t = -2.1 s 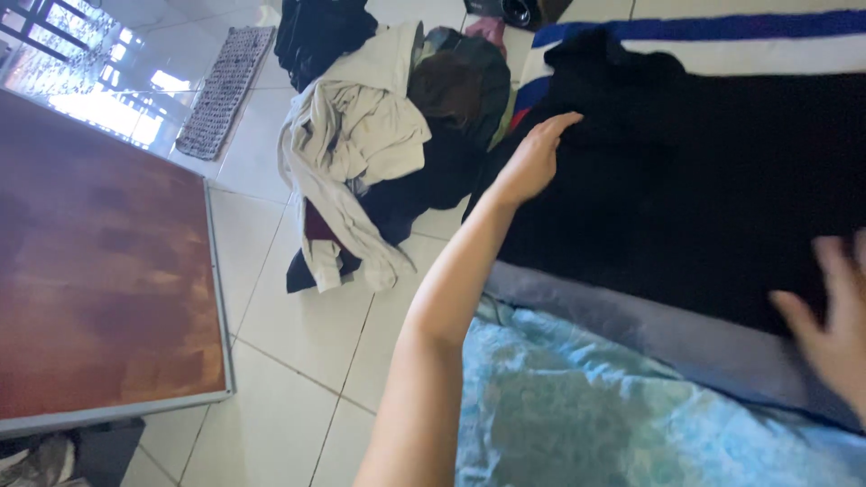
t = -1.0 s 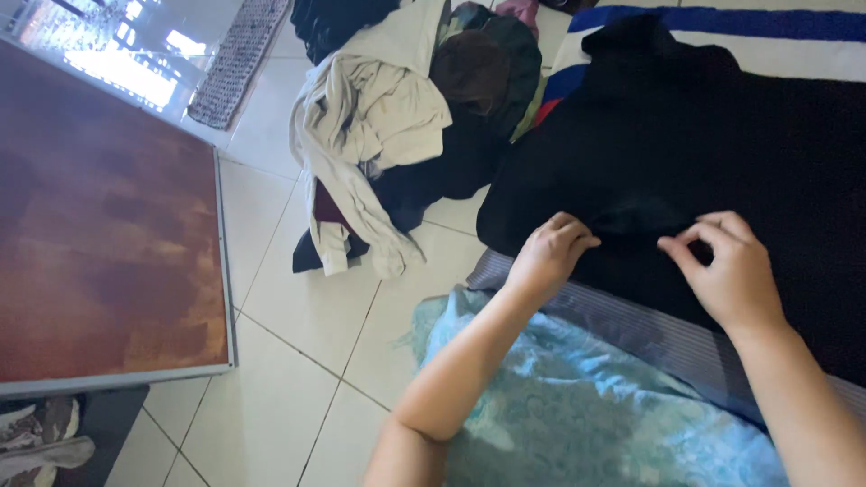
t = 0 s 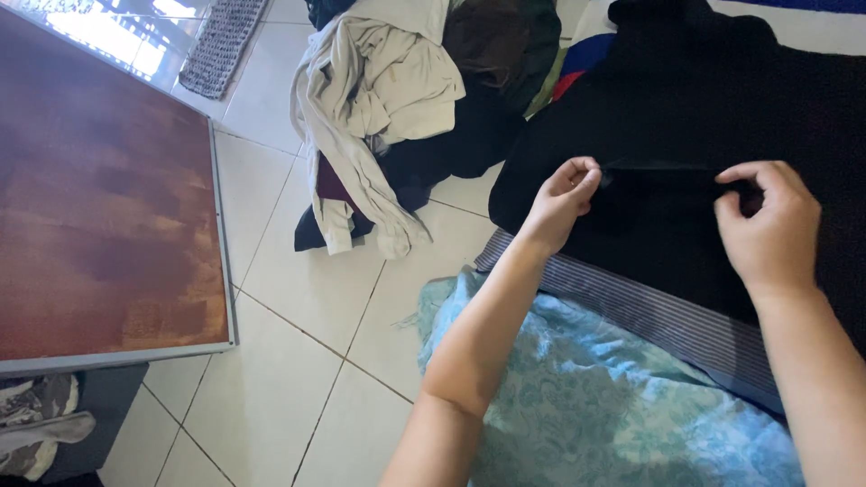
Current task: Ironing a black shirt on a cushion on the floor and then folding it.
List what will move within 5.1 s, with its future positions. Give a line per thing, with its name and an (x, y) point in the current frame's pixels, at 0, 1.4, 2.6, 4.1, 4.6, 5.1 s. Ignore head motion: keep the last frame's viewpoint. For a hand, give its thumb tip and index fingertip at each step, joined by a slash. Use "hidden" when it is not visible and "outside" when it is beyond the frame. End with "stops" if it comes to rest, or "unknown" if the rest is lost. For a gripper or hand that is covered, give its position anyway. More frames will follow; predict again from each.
black shirt: (697, 162) (715, 164) (685, 165) (811, 184) stops
left hand: (594, 170)/(598, 167) (664, 89)/(650, 95) (567, 148)/(556, 132) (594, 199)/(598, 169) (617, 210)/(644, 170) (616, 208)/(643, 179)
right hand: (734, 197)/(731, 192) (753, 146)/(772, 142) (691, 180)/(704, 178) unknown

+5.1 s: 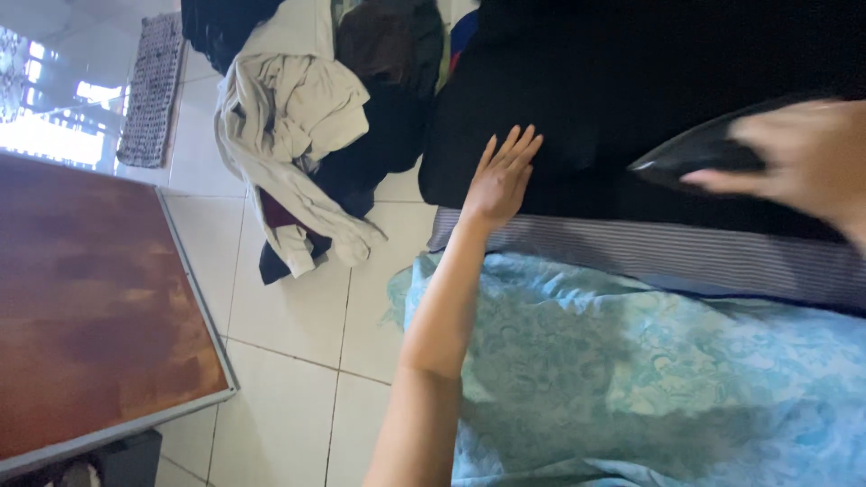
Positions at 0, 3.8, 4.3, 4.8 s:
black shirt: (649, 101) (669, 123) (664, 161) (662, 162)
left hand: (526, 168)/(538, 137) (487, 20)/(484, 16) (459, 144)/(459, 138) (445, 134)/(460, 123)

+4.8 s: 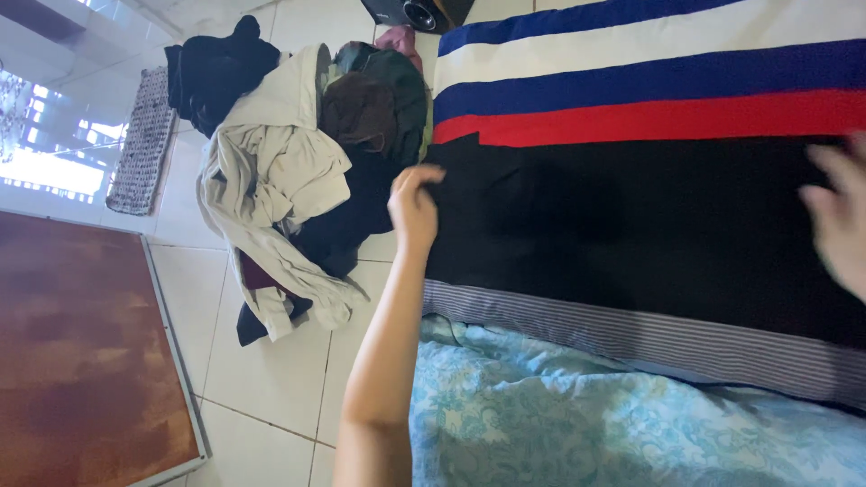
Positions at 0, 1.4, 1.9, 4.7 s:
black shirt: (649, 230) (567, 223) (549, 220) (684, 225)
left hand: (428, 190)/(443, 180) (454, 298)/(454, 292) (440, 224)/(444, 213) (534, 170)/(526, 143)

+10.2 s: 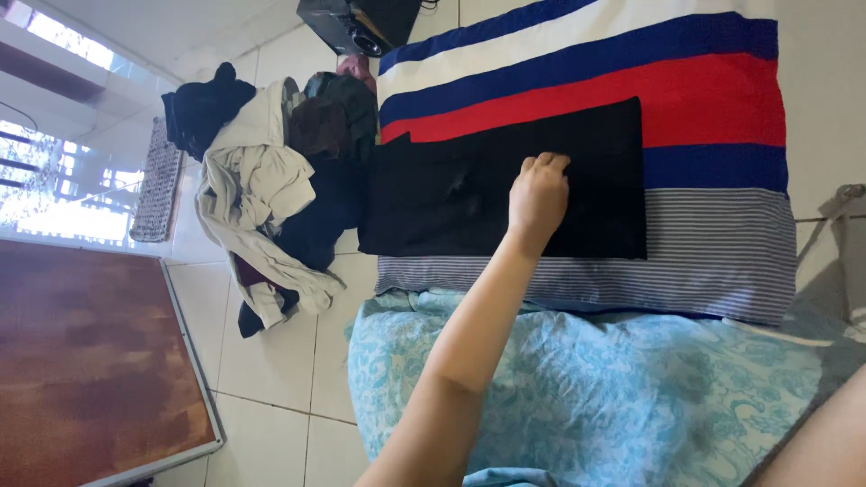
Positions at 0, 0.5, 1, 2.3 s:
black clothes iron: hidden hidden (623, 100) (614, 164)
left hand: (564, 177)/(566, 157) (556, 188)/(556, 172) (553, 192)/(545, 167) (532, 120)/(547, 106)

